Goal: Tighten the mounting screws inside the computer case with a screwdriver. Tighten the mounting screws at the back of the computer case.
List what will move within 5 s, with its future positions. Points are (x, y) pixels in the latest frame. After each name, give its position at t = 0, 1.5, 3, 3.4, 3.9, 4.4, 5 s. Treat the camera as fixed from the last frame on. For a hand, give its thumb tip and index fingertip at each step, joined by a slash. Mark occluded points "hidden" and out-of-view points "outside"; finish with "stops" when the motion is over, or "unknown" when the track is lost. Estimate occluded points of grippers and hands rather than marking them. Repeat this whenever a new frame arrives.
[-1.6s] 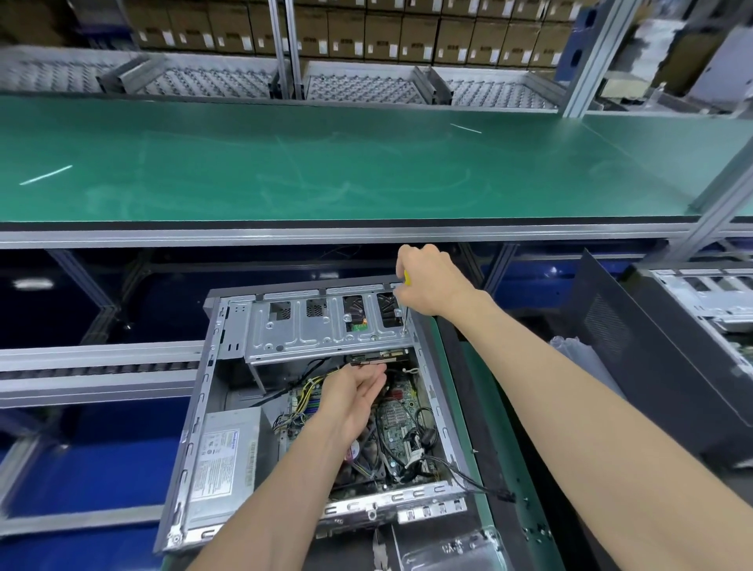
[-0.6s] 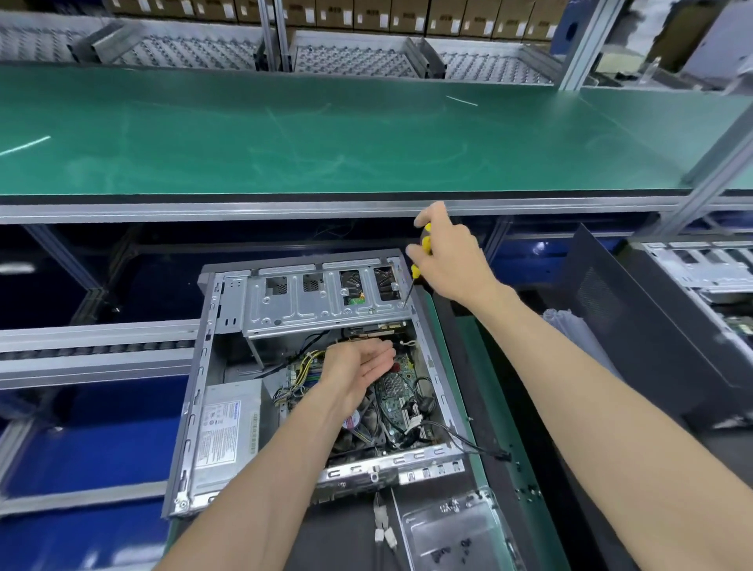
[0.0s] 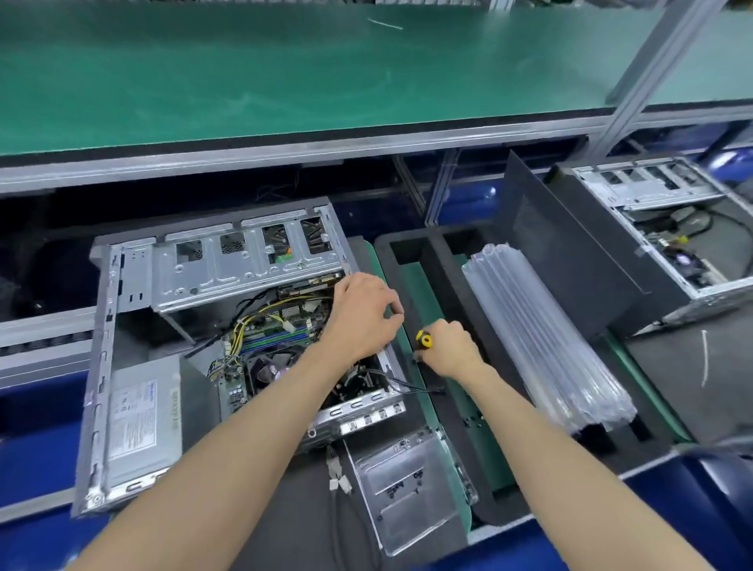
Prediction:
yellow-handled screwdriver: (424, 340) (446, 447) (446, 440) (405, 459) (295, 503) (255, 492) (223, 506)
left hand: (397, 310)/(401, 314) (399, 449)/(398, 444) (398, 452)/(408, 442) (369, 454)/(369, 467) (280, 498)/(301, 475) (237, 508)/(253, 499) (197, 520)/(208, 515)
right hand: (415, 354)/(426, 351) (436, 454)/(442, 467) (441, 440)/(458, 460) (389, 463)/(410, 479) (285, 520)/(270, 517) (246, 511)/(255, 507) (181, 507)/(225, 529)

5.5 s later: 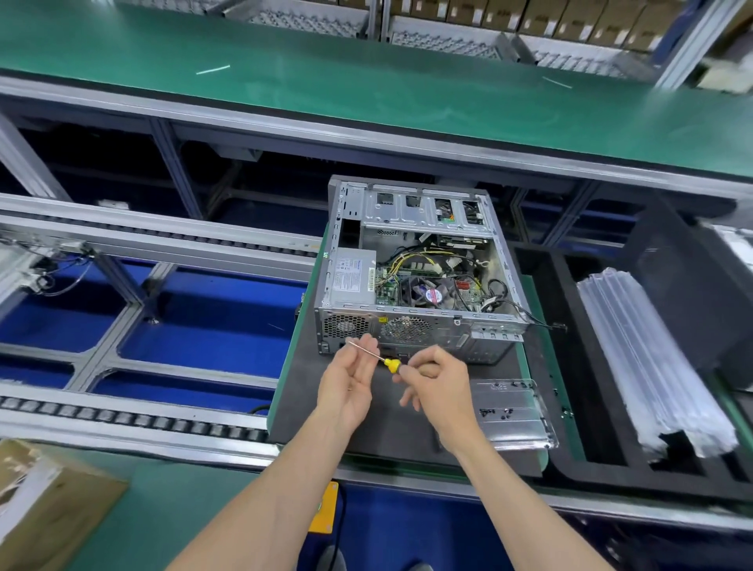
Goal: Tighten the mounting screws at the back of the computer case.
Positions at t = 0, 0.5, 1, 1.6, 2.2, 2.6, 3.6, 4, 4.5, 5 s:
yellow-handled screwdriver: (392, 365) (389, 371) (387, 381) (381, 375) (372, 369) (372, 368) (372, 368) (369, 360) stops
left hand: (358, 349)/(364, 342) (353, 329)/(360, 326) (362, 328)/(368, 332) (369, 324)/(378, 327) (368, 333)/(377, 331) (368, 332)/(378, 330) (367, 321)/(380, 325) (372, 328)/(383, 330) (372, 329)/(381, 338) (377, 329)/(379, 338)
right hand: (402, 368)/(408, 367) (395, 377)/(388, 373) (390, 387)/(387, 382) (383, 375)/(377, 377) (373, 365)/(366, 369) (373, 367)/(370, 369) (372, 368)/(369, 370) (374, 357)/(360, 368) (386, 359)/(361, 375) (382, 356)/(356, 376)

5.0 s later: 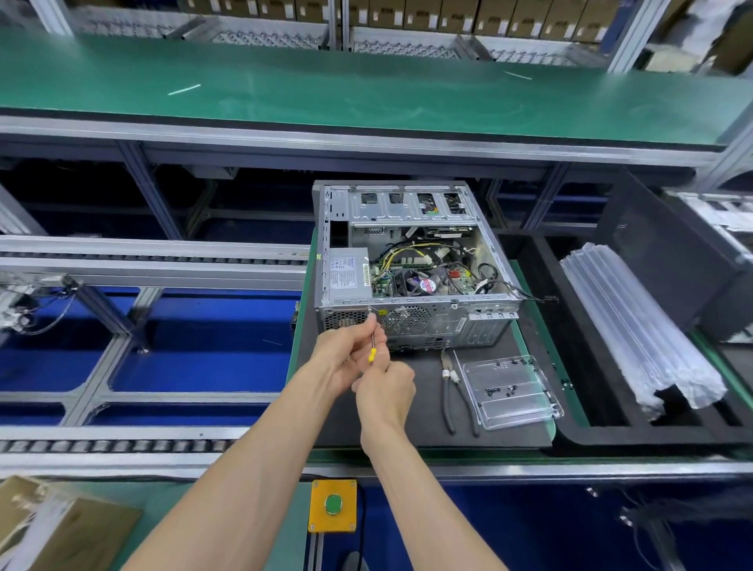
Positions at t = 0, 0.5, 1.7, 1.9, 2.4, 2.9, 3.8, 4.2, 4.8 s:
yellow-handled screwdriver: (373, 353) (380, 353) (380, 353) (382, 358) (378, 359) (372, 359) (369, 367) (385, 355) (358, 371)
left hand: (379, 320)/(382, 329) (385, 324)/(382, 332) (380, 328)/(382, 331) (384, 324)/(380, 332) (381, 331)/(380, 336) (384, 326)/(378, 337) (335, 325)/(384, 327) (358, 355)/(369, 348) (324, 343)/(334, 343)
right hand: (387, 345)/(363, 368) (371, 348)/(368, 373) (369, 345)/(380, 360) (379, 353)/(374, 372) (371, 354)/(379, 368) (377, 344)/(367, 365) (354, 363)/(363, 375) (362, 354)/(356, 356) (354, 378)/(341, 377)

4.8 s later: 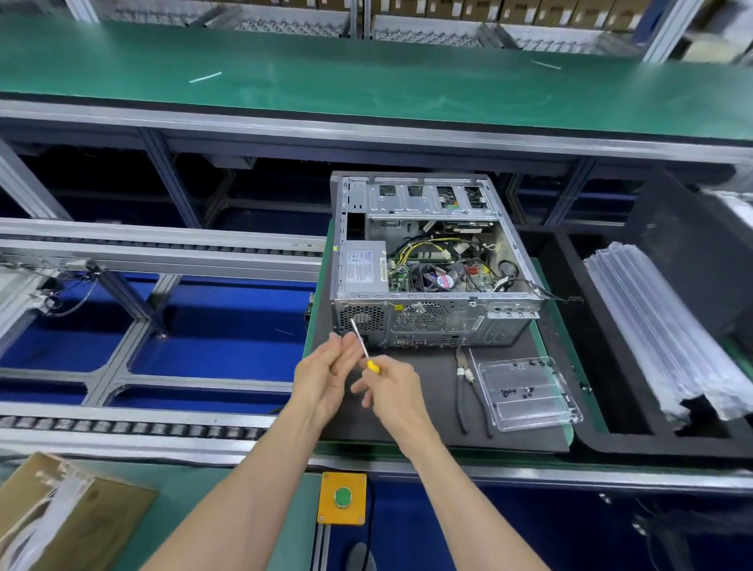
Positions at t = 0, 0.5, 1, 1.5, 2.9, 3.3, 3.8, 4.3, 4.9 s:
yellow-handled screwdriver: (372, 366) (366, 387) (353, 387) (344, 381) (346, 381) (346, 374) (351, 379) stops
left hand: (338, 336)/(348, 337) (342, 341)/(350, 344) (346, 355)/(347, 351) (344, 351)/(346, 350) (342, 359)/(355, 362) (351, 352)/(351, 359) (355, 356)/(354, 362) stops
right hand: (368, 373)/(355, 372) (363, 391)/(351, 394) (347, 385)/(345, 392) (342, 381)/(333, 388) (361, 378)/(341, 392) (353, 373)/(345, 391) (347, 377)/(354, 388) (347, 370)/(351, 389) (344, 377)/(347, 393)

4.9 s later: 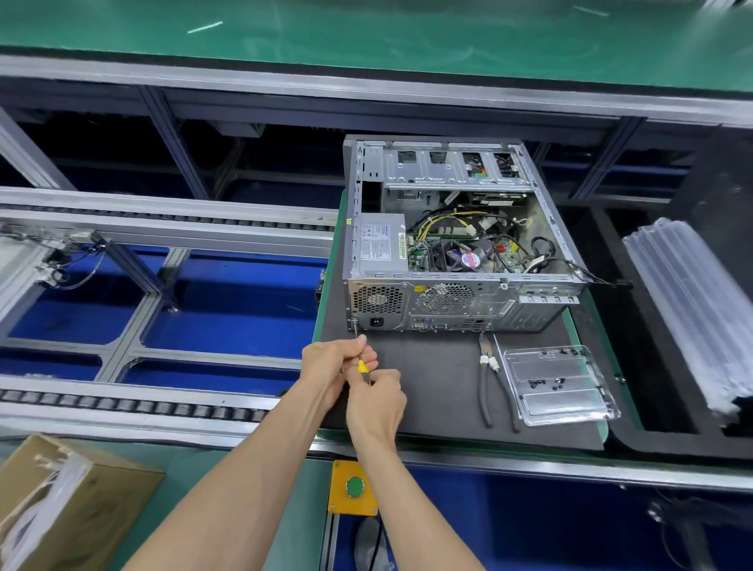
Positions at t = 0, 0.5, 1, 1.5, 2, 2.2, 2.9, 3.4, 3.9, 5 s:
yellow-handled screwdriver: (362, 367) (363, 370) (360, 372) (362, 366) (373, 364) (377, 357) (404, 337) (382, 354) (378, 353) (357, 338)
left hand: (369, 342)/(369, 350) (370, 340)/(368, 349) (368, 337)/(366, 347) (355, 327)/(364, 344) (348, 324)/(388, 336) (360, 330)/(393, 333) (375, 321)/(385, 323) (347, 302)/(358, 301) (354, 289)/(364, 301) (358, 300)/(373, 299)
right hand: (358, 363)/(361, 381) (369, 356)/(350, 381) (363, 361)/(347, 376) (371, 359)/(354, 379) (371, 364)/(374, 377) (376, 363)/(386, 371) (387, 335)/(394, 348) (373, 353)/(368, 366) (368, 349)/(364, 359) (365, 319)/(348, 344)

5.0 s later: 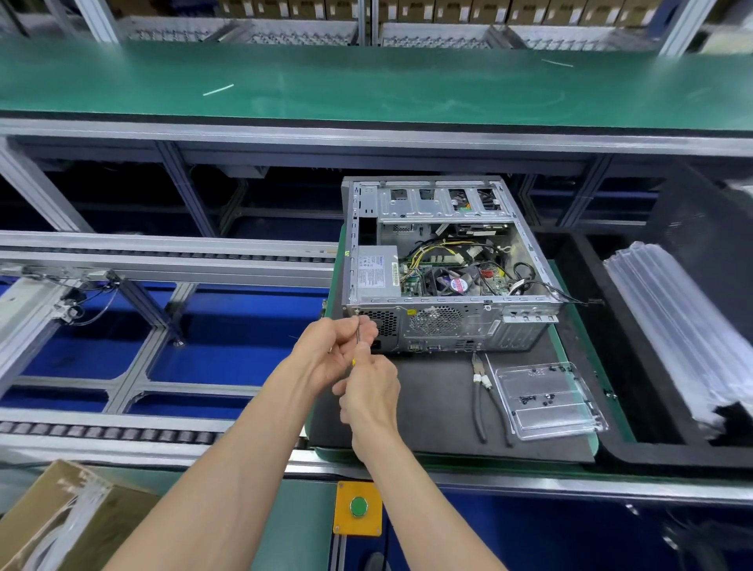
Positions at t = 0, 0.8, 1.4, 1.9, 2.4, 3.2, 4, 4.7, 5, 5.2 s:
yellow-handled screwdriver: (356, 358) (359, 354) (364, 353) (360, 354) (367, 356) (370, 357) (382, 376) (431, 365) (410, 376) (409, 377)
left hand: (357, 324)/(370, 323) (364, 327)/(366, 329) (365, 330)/(368, 330) (366, 315)/(372, 327) (376, 323)/(369, 329) (375, 326)/(368, 332) (346, 329)/(399, 336) (409, 378)/(414, 372) (373, 343)/(383, 345) (374, 326)/(382, 328)
right hand: (363, 341)/(348, 364) (351, 347)/(352, 368) (357, 345)/(361, 363) (373, 338)/(348, 366) (358, 349)/(371, 360) (365, 356)/(374, 365) (371, 375)/(380, 383) (417, 385)/(412, 389) (402, 380)/(402, 392) (403, 381)/(399, 395)

